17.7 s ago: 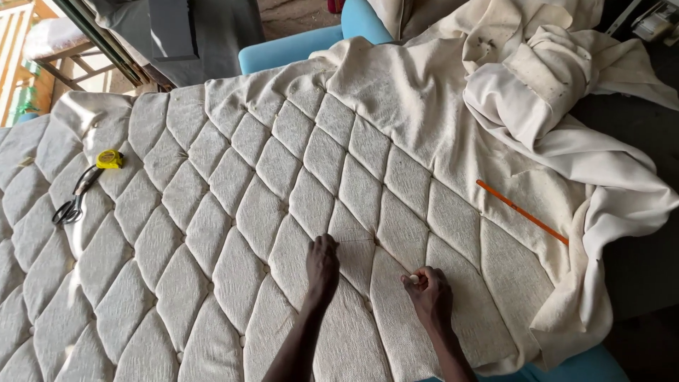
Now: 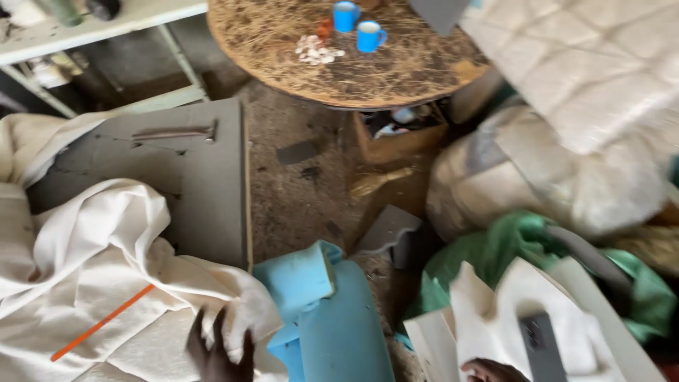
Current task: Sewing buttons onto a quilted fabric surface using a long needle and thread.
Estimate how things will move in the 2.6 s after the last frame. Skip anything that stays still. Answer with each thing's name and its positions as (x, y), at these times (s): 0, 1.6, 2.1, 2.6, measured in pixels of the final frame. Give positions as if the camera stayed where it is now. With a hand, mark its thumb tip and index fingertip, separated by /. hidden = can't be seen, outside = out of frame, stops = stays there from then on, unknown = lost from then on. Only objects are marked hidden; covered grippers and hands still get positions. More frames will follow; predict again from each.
bunch of buttons on orange threads: (318, 45) (270, 34) (253, 149) outside
right hand: (470, 379)/(462, 367) (299, 54)/(305, 58) unknown

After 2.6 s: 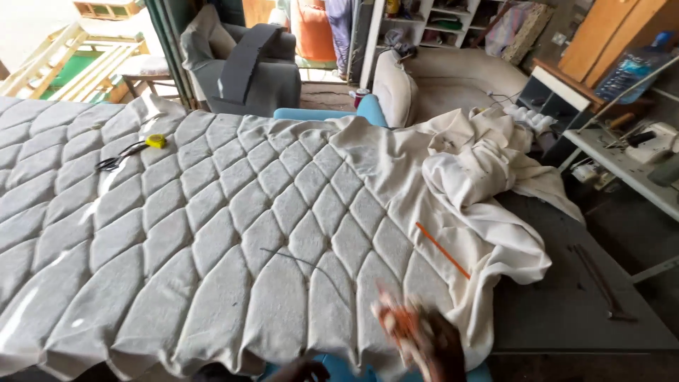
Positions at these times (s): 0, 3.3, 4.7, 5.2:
bunch of buttons on orange threads: (401, 322) (205, 170) (173, 163) (175, 165)
right hand: (405, 313)/(406, 305) (246, 284)/(252, 269) (258, 227)/(256, 224) (260, 225)/(272, 219)

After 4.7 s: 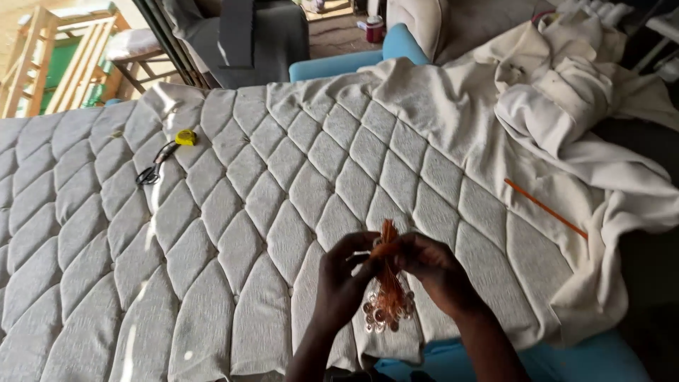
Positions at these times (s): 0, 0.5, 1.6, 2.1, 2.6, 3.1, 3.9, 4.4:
bunch of buttons on orange threads: (388, 281) (392, 277) (399, 286) (411, 308) (399, 301) (396, 305) (429, 293) (429, 300)
left hand: (382, 256)/(380, 238) (384, 255)/(387, 250) (395, 280)/(399, 270) (398, 286)/(396, 290) (393, 273)/(392, 270) (391, 294)/(396, 282) (436, 293)/(435, 279) (424, 286)/(431, 285)
right hand: (395, 260)/(388, 254) (397, 258)/(410, 247) (409, 272)/(423, 267) (417, 273)/(434, 267) (413, 271)/(423, 266) (410, 281)/(419, 279) (446, 251)/(454, 252) (441, 276)/(441, 270)

